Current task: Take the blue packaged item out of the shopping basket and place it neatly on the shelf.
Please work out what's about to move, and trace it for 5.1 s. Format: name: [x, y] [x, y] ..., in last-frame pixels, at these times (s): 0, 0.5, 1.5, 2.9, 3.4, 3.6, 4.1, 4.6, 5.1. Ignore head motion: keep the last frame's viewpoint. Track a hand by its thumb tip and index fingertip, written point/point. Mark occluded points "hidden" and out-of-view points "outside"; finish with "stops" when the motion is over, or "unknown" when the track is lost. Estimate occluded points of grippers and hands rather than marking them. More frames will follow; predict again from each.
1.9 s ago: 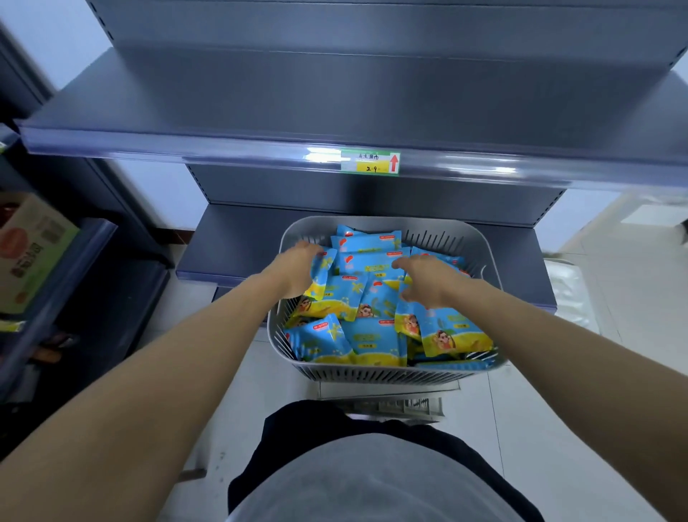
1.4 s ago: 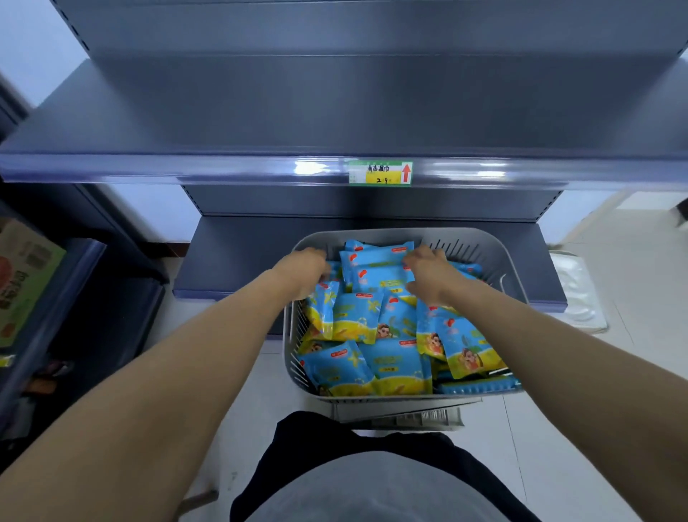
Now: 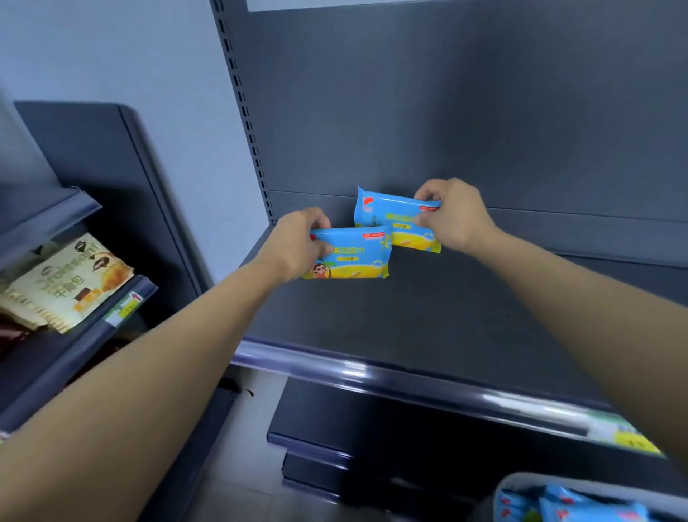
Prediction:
blue and yellow wipes pack: [348, 253] [328, 247] [350, 248] [325, 236] stops
blue and yellow wipes pack: [398, 221] [341, 212] stops
blue and yellow wipes pack: hidden hidden hidden outside outside outside [467, 332] [307, 275] [324, 265]
blue and yellow wipes pack: hidden hidden hidden outside outside outside [533, 296] [337, 246] [330, 234]
left hand: [325, 248]/[326, 237] [303, 230]/[305, 222] [353, 217]/[349, 196] outside outside outside [444, 333]/[456, 319] [294, 271]/[293, 256] [309, 253]/[308, 239]
right hand: [419, 217]/[417, 206] [354, 204]/[354, 199] [423, 212]/[419, 202] outside/[614, 496] outside/[620, 509] outside/[642, 491] [549, 295]/[545, 273] [351, 245]/[354, 232] [362, 228]/[359, 213]

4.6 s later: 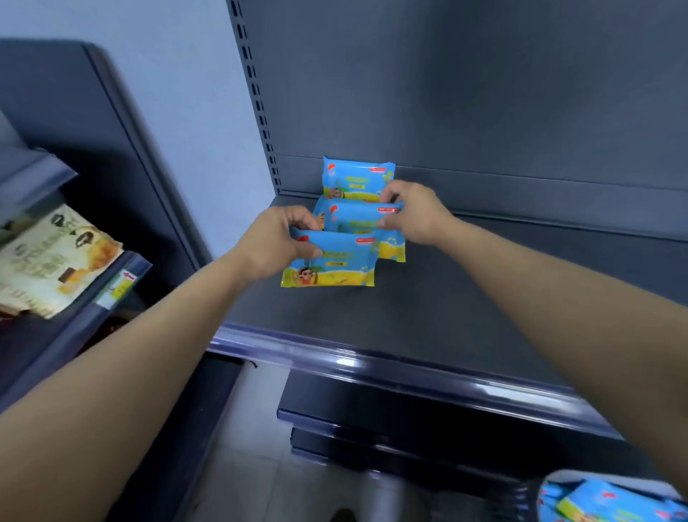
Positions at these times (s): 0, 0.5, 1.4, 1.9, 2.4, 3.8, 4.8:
blue and yellow wipes pack: [331, 259] [344, 245] [344, 226] stops
blue and yellow wipes pack: [365, 225] [353, 211] [345, 208] stops
blue and yellow wipes pack: outside outside outside outside outside [343, 290] [342, 265]
blue and yellow wipes pack: outside outside outside outside outside [386, 263] [355, 228]
left hand: [317, 255]/[316, 238] [328, 232]/[325, 214] [654, 369]/[657, 310] outside outside [320, 296]/[336, 276] [326, 259]/[316, 221]
right hand: [379, 222]/[384, 208] [389, 201]/[385, 184] outside outside outside [399, 268]/[388, 242] [392, 219]/[386, 193]

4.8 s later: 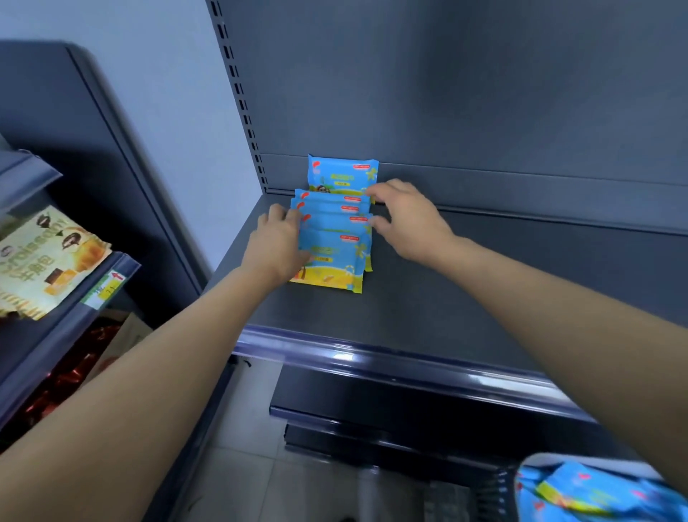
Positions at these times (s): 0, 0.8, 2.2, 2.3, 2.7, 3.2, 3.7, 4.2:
blue and yellow wipes pack: [328, 262] [298, 237] stops
blue and yellow wipes pack: [339, 224] [321, 223] stops
blue and yellow wipes pack: outside outside outside outside outside [331, 323] [305, 277] [317, 282]
blue and yellow wipes pack: outside outside outside outside outside [383, 280] [326, 237] [330, 239]
left hand: [309, 254]/[299, 218] outside outside outside [589, 492]/[603, 480] [310, 316]/[317, 297] [290, 278]/[294, 258] [314, 270]/[309, 231]
right hand: [371, 214]/[366, 188] outside outside outside outside [385, 273]/[383, 254] [334, 238]/[335, 226] [374, 220]/[368, 205]

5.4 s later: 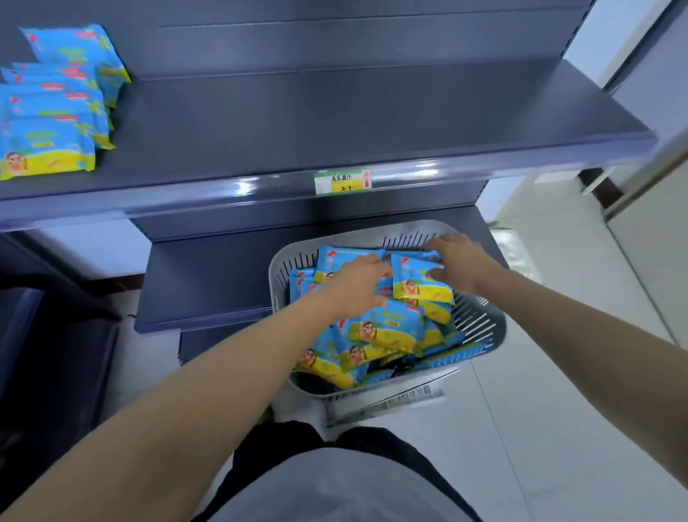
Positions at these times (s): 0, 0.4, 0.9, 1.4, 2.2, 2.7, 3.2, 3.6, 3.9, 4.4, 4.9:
blue and yellow wipes pack: [385, 325] [387, 325] [368, 285] [285, 134] [177, 91] [190, 95] [170, 82] stops
blue and yellow wipes pack: [420, 279] [416, 278] [419, 274] [334, 85] [173, 56] [173, 65] stops
blue and yellow wipes pack: hidden hidden [370, 336] [370, 336] [370, 336] [370, 336] [370, 336] [370, 336] [373, 337] [365, 330] [320, 214]
blue and yellow wipes pack: hidden hidden [424, 298] [424, 298] [424, 298] [424, 298] [424, 298] [424, 298] [420, 294] [414, 297] [361, 140]
left hand: [386, 299]/[388, 273] [373, 328]/[370, 296] [357, 283]/[356, 263] [262, 146]/[253, 122] [152, 83]/[143, 72] [163, 79]/[152, 56] [201, 26]/outside [360, 205]/[353, 181] [378, 309]/[368, 287] [360, 337]/[349, 320] [311, 212]/[305, 196]
right hand: [426, 272]/[425, 244] [428, 290]/[424, 253] [426, 284]/[420, 261] [353, 83]/[342, 68] [179, 47]/[168, 37] [196, 26]/[190, 15] [246, 33]/[238, 6] [388, 190]/[381, 172] [422, 284]/[412, 257] [431, 312]/[417, 267] [372, 145]/[373, 131]

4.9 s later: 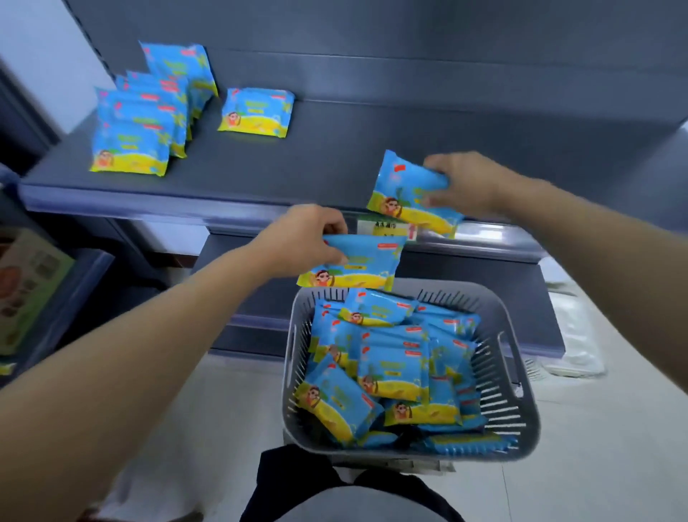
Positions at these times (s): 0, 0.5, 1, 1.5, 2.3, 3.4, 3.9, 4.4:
blue and yellow wipes pack: [353, 263] [247, 158] [254, 150] [262, 143] [238, 124] stops
blue and yellow wipes pack: [414, 195] [284, 121] [259, 98] stops
blue and yellow wipes pack: [391, 369] [391, 369] [391, 369] [391, 369] [391, 369] [334, 343] [258, 193] [243, 167]
blue and yellow wipes pack: hidden hidden hidden hidden hidden [373, 300] [288, 136] [249, 117]
left hand: [343, 261]/[340, 244] [222, 145]/[220, 132] [226, 123]/[228, 109] [239, 114]/[237, 90] [373, 333]/[374, 304] [328, 346]/[333, 322] [229, 187]/[224, 167] [201, 144]/[202, 126]
right hand: [424, 202]/[428, 188] [287, 123]/[291, 105] [259, 99]/[257, 86] [275, 77]/[274, 62] [417, 311]/[412, 284] [404, 299]/[401, 288] [295, 138]/[303, 114] [252, 123]/[260, 103]

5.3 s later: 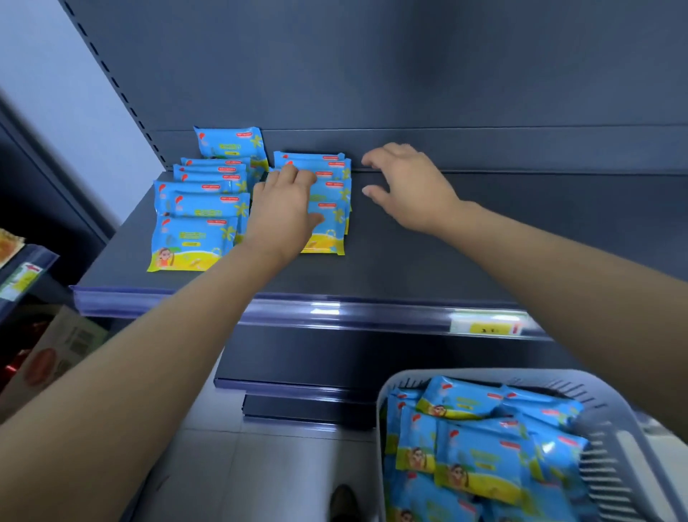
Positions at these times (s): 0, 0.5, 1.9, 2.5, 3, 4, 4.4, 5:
blue and yellow wipes pack: [320, 228] [291, 211] [291, 211] [291, 211] [291, 211] [291, 211] [291, 211] hidden
blue and yellow wipes pack: [479, 461] [479, 461] [455, 457] [389, 337] [281, 251] [305, 238] stops
blue and yellow wipes pack: [460, 398] [460, 398] [452, 401] [378, 244] [315, 209] [318, 201] stops
left hand: [319, 213]/[309, 177] [482, 372]/[475, 342] [450, 460]/[439, 427] [366, 356]/[345, 348] [259, 264]/[242, 251] [344, 267]/[332, 235] [471, 431]/[464, 404] [431, 465]/[425, 428]
right hand: [366, 183]/[364, 157] [502, 353]/[494, 321] [487, 412]/[479, 395] [399, 247]/[399, 232] [324, 210]/[331, 205] [409, 238]/[401, 224] [522, 407]/[508, 383] [511, 466]/[491, 415]

